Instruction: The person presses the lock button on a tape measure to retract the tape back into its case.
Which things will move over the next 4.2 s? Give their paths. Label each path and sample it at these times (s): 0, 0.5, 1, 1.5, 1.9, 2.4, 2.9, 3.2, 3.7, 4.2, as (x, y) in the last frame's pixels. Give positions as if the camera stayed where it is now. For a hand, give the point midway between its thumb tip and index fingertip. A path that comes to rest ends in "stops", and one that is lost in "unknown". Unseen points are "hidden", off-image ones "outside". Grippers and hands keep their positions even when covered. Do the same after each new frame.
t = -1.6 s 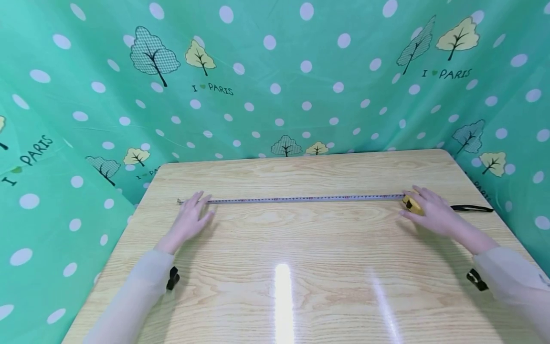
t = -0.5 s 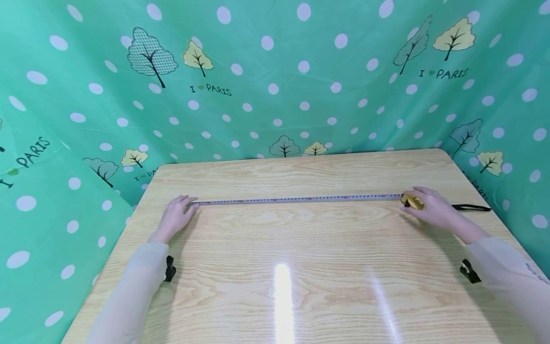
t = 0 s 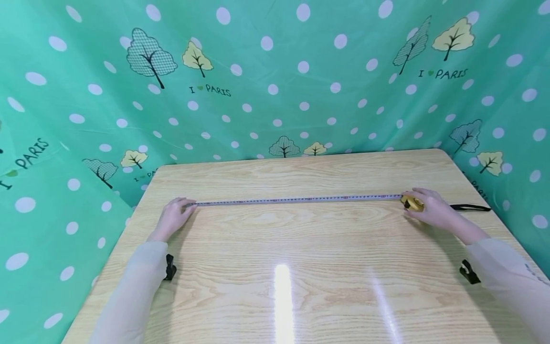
yellow tape measure: (413, 203) (414, 204) (414, 205) (421, 206) (424, 206) stops
left hand: (189, 204) (187, 207) (186, 210) (182, 211) (176, 211) (173, 213) (168, 212) (168, 211) stops
right hand: (404, 205) (409, 207) (409, 207) (415, 211) (419, 212) (421, 212) stops

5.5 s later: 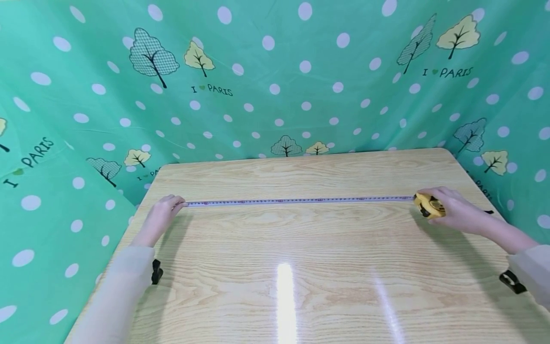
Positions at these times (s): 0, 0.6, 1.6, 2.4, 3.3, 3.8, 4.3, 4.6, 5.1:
yellow tape measure: (429, 205) (427, 206) (425, 206) (421, 206) (420, 207) stops
left hand: (180, 206) (186, 205) (191, 204) (196, 205) (206, 203) (207, 205) stops
right hand: (425, 209) (423, 209) (421, 209) (417, 210) (416, 210) stops

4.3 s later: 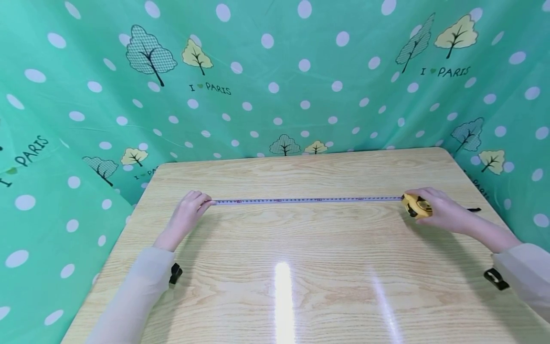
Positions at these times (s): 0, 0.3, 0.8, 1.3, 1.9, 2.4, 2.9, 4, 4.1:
yellow tape measure: (417, 205) (416, 206) (415, 206) (413, 206) (409, 206) (406, 206) (403, 207) (398, 207) (397, 207)
left hand: (207, 204) (208, 204) (209, 205) (211, 204) (214, 205) (217, 204) (222, 204) (233, 204) (233, 203)
right hand: (412, 209) (410, 209) (410, 209) (408, 209) (404, 209) (400, 209) (398, 210) (392, 210) (392, 210)

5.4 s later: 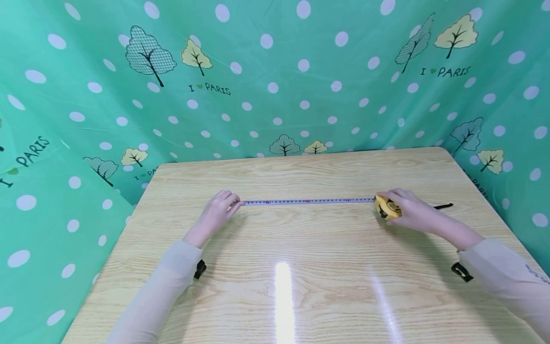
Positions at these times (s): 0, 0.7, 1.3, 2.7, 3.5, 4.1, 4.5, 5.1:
yellow tape measure: (388, 207) (383, 208) (379, 209) (370, 210) (367, 210) (365, 210) (363, 210) (359, 209)
left hand: (237, 205) (241, 205) (244, 205) (251, 206) (256, 206) (260, 207) (264, 206) (266, 205)
right hand: (383, 210) (378, 210) (374, 210) (363, 212) (361, 212) (358, 212) (357, 212) (353, 211)

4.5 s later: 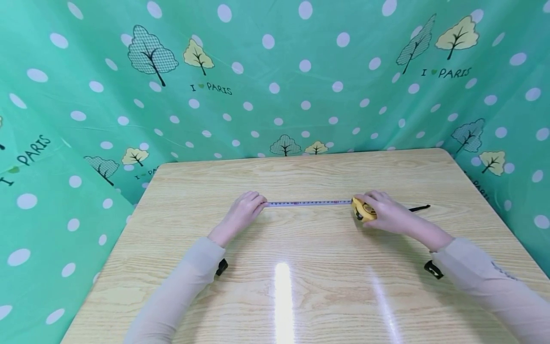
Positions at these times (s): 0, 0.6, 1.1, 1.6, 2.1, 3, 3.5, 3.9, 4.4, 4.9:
yellow tape measure: (363, 210) (360, 210) (357, 210) (354, 209) (352, 209) (345, 210) (343, 211) (342, 211) (340, 211) (335, 211)
left hand: (264, 205) (267, 204) (272, 205) (275, 205) (279, 205) (287, 207) (289, 208) stops
right hand: (358, 212) (354, 211) (350, 211) (348, 210) (346, 210) (339, 211) (337, 212) (336, 212) (333, 212) (328, 214)

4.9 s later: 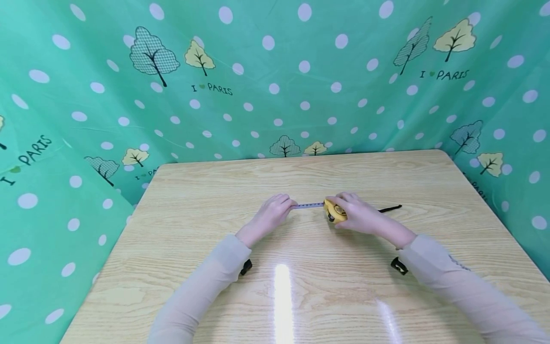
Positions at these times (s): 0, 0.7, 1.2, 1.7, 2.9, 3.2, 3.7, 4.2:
yellow tape measure: (335, 211) (333, 212) (329, 213) (327, 214) (322, 215) stops
right hand: (329, 213) (327, 213) (323, 214) (320, 215) (315, 217) (315, 217) unknown

